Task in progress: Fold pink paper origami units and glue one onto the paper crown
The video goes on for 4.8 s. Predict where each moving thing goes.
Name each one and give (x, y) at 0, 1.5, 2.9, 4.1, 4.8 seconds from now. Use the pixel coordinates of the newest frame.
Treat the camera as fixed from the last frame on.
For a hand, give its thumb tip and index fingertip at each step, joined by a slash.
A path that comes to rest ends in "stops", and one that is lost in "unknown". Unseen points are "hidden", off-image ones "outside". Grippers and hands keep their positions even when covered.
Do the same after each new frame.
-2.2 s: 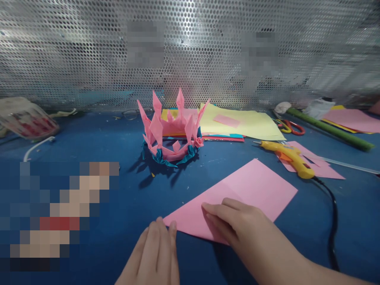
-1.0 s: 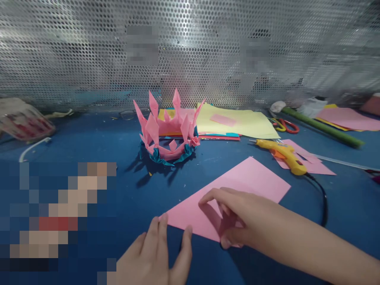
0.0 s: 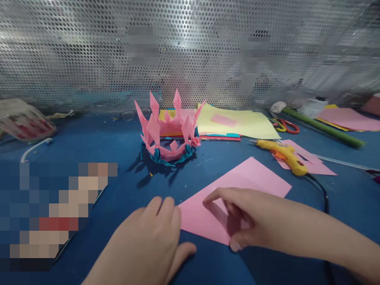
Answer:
pink paper sheet: (235, 194) (213, 203) (200, 198) (199, 188) (197, 189)
right hand: (239, 246)/(209, 211) (219, 173)/(204, 191) (217, 208)/(192, 171) (211, 198)/(194, 194) (213, 185)/(206, 164)

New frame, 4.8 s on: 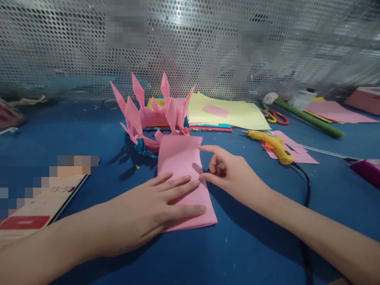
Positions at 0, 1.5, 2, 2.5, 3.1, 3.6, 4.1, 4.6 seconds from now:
left hand: (171, 213)/(205, 211) (181, 222)/(198, 203) (183, 222)/(201, 205) (183, 226)/(203, 205) (180, 230)/(206, 198) (173, 227)/(199, 187) (170, 229)/(197, 192) (153, 224)/(192, 199)
right hand: (202, 175)/(196, 154) (208, 223)/(200, 219) (209, 235)/(200, 222) (197, 231)/(210, 219) (209, 229)/(199, 224) (182, 226)/(201, 221) (191, 227)/(204, 224) (202, 225)/(202, 222)

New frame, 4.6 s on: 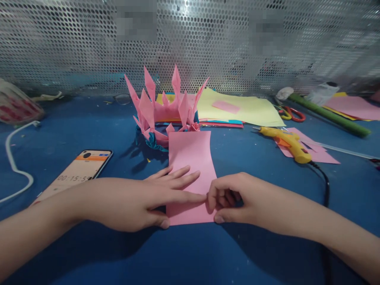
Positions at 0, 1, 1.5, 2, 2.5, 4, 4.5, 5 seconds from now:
left hand: (164, 216)/(203, 194) (197, 214)/(208, 189) (185, 216)/(208, 192) (175, 214)/(209, 194) (159, 220)/(219, 225) unknown
right hand: (214, 220)/(213, 216) (205, 215)/(208, 210) (212, 213)/(211, 211) (230, 213)/(210, 208) (238, 214)/(204, 207) (237, 213)/(209, 215) (221, 192)/(207, 189) (212, 161)/(204, 144)

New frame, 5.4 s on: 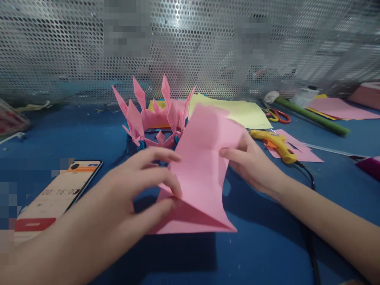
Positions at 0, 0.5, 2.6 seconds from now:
pink paper sheet: (201, 173) (201, 181) (231, 259)
left hand: (169, 190)/(172, 201) (180, 192)/(176, 193) unknown
right hand: (217, 152)/(218, 133) (240, 138)/(245, 135) (198, 266)/(201, 251)

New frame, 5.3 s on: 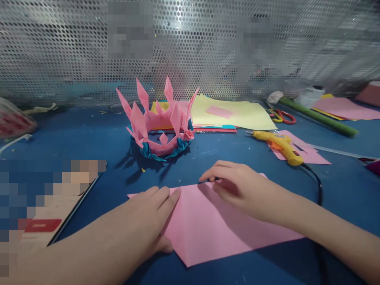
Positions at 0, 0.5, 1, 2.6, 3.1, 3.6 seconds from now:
pink paper sheet: (220, 223) (220, 224) (220, 228) (223, 235) (224, 237) (225, 239)
right hand: (218, 185)/(201, 186) (214, 186)/(205, 192) (210, 187)/(197, 191) (214, 193)/(200, 195) stops

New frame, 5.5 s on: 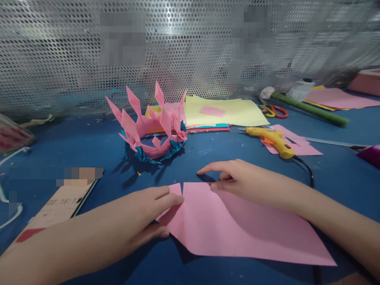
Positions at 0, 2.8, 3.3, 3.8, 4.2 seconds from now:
pink paper sheet: (240, 222) (254, 203) (255, 201) (241, 180) (233, 177)
right hand: (211, 184)/(198, 176) (226, 177)/(211, 165) (227, 177)/(211, 165) (224, 160)/(212, 156) (219, 158)/(209, 156)

